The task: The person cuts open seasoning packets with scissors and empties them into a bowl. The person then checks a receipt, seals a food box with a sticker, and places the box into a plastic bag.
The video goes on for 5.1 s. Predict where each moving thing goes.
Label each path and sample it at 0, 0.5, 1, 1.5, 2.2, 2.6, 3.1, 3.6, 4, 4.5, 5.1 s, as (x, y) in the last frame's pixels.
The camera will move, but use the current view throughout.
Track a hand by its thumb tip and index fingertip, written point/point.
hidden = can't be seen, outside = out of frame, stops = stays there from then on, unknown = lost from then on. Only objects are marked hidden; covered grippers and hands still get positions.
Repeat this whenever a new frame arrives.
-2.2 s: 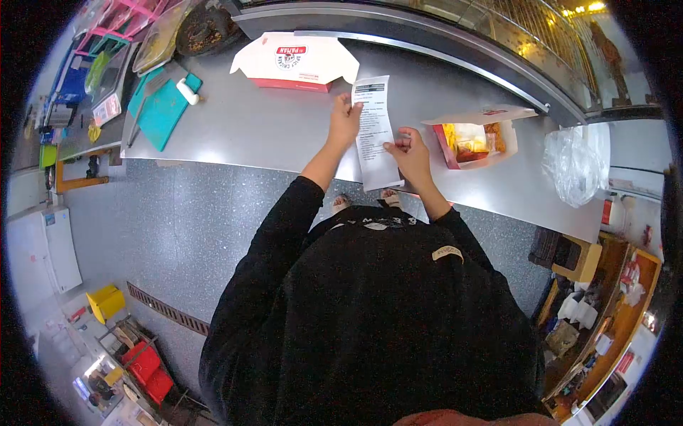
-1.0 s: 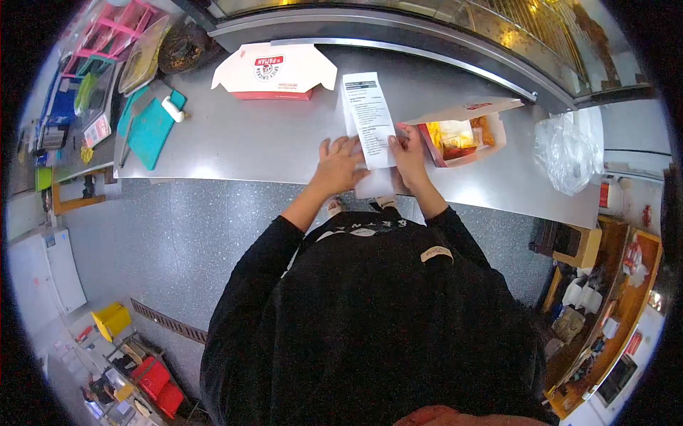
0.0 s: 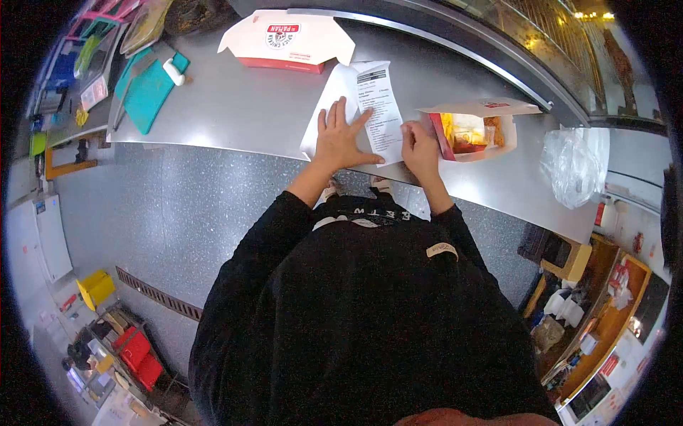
long printed paper receipt: (374, 114) (373, 114) (374, 114) (376, 115) (374, 116) (372, 116) (354, 127) hidden hidden hidden hidden
right hand: (404, 132)/(404, 125) (406, 124)/(401, 116) (405, 127)/(401, 120) (413, 130)/(408, 122) (413, 138)/(408, 130) (389, 113)/(408, 93) (374, 90)/(379, 88) unknown

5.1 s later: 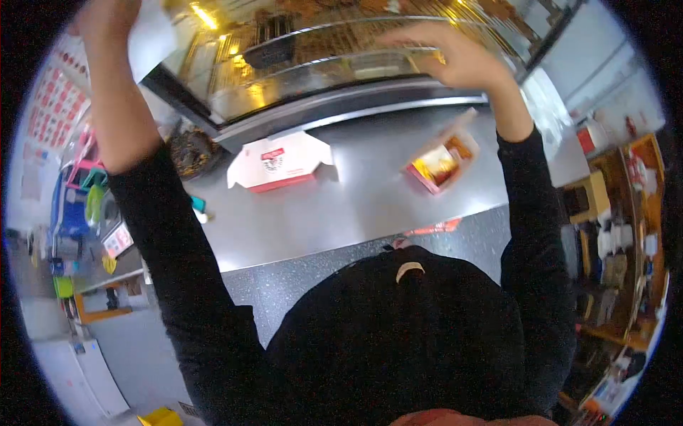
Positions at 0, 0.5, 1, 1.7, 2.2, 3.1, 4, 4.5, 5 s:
long printed paper receipt: (150, 38) outside stops
red and white food box with fried chicken: (441, 161) (447, 156) (454, 154) (456, 156) (448, 155) (448, 154) (464, 150) (455, 153) (471, 152)
right hand: (426, 62)/(387, 38) (473, 150)/(475, 142) (465, 142)/(459, 121) (471, 153)/(464, 133) (454, 130)/(458, 134) (477, 167)/(456, 132) (560, 151)/(558, 150) (567, 144)/(566, 144) (560, 143)/(563, 138)

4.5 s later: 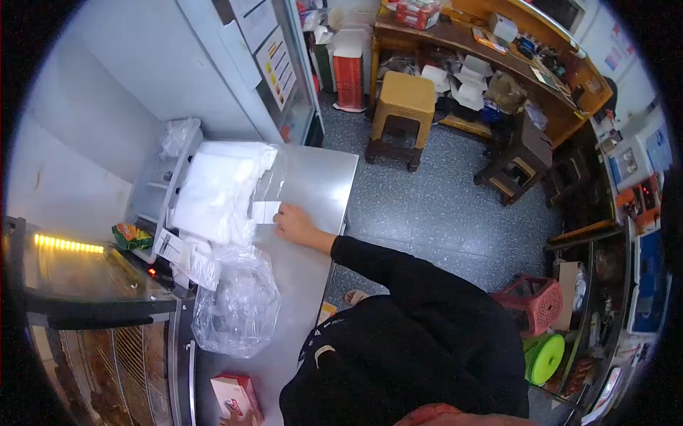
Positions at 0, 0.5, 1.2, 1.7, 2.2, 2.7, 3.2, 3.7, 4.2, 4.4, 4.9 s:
white sticker backing sheet: (266, 212) (255, 217) (309, 267) (289, 268) (288, 259) (293, 254) (290, 250) (290, 245) (290, 243) (272, 249) (282, 260)
small white sticker: hidden hidden hidden hidden hidden hidden hidden hidden (334, 234) (318, 239) (234, 385)
left hand: (243, 409)/(227, 399) (235, 341)/(213, 342) (311, 277)/(315, 287) (285, 255)/(272, 253) (284, 249)/(273, 249) (288, 245)/(276, 246) (295, 241)/(281, 240) (289, 237)/(277, 239) (286, 240)/(265, 230) (296, 244)/(288, 230) (262, 412)/(230, 408)
right hand: (280, 223)/(281, 220) (274, 234)/(270, 220) (339, 264)/(330, 261) (302, 260)/(295, 250) (301, 253)/(295, 247) (305, 248)/(298, 245) (305, 245)/(299, 241) (305, 247)/(303, 241) (331, 242)/(333, 234) (326, 232)/(328, 229) (242, 380)/(238, 378)

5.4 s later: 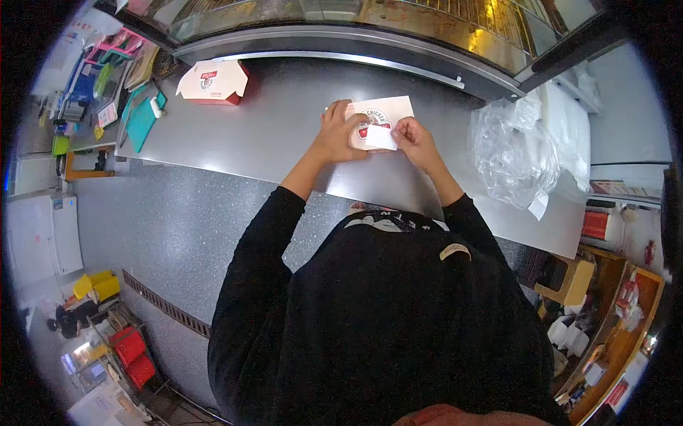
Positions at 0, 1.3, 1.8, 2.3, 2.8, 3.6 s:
red and white food box with fried chicken: (377, 124) (380, 124) (412, 166) (528, 125) (520, 155) (516, 159)
clear plastic bag: (512, 152) (512, 152) (512, 152) (508, 173) (513, 153) (509, 151)
left hand: (364, 153)/(368, 122) (356, 156)/(363, 121) (367, 106)/(366, 84) (480, 149)/(481, 132) (485, 144)/(485, 110) (487, 132)/(487, 95)
right hand: (391, 135)/(395, 133) (376, 152)/(371, 147) (398, 191)/(387, 135) (518, 159)/(545, 110) (509, 171)/(521, 134) (531, 192)/(537, 153)

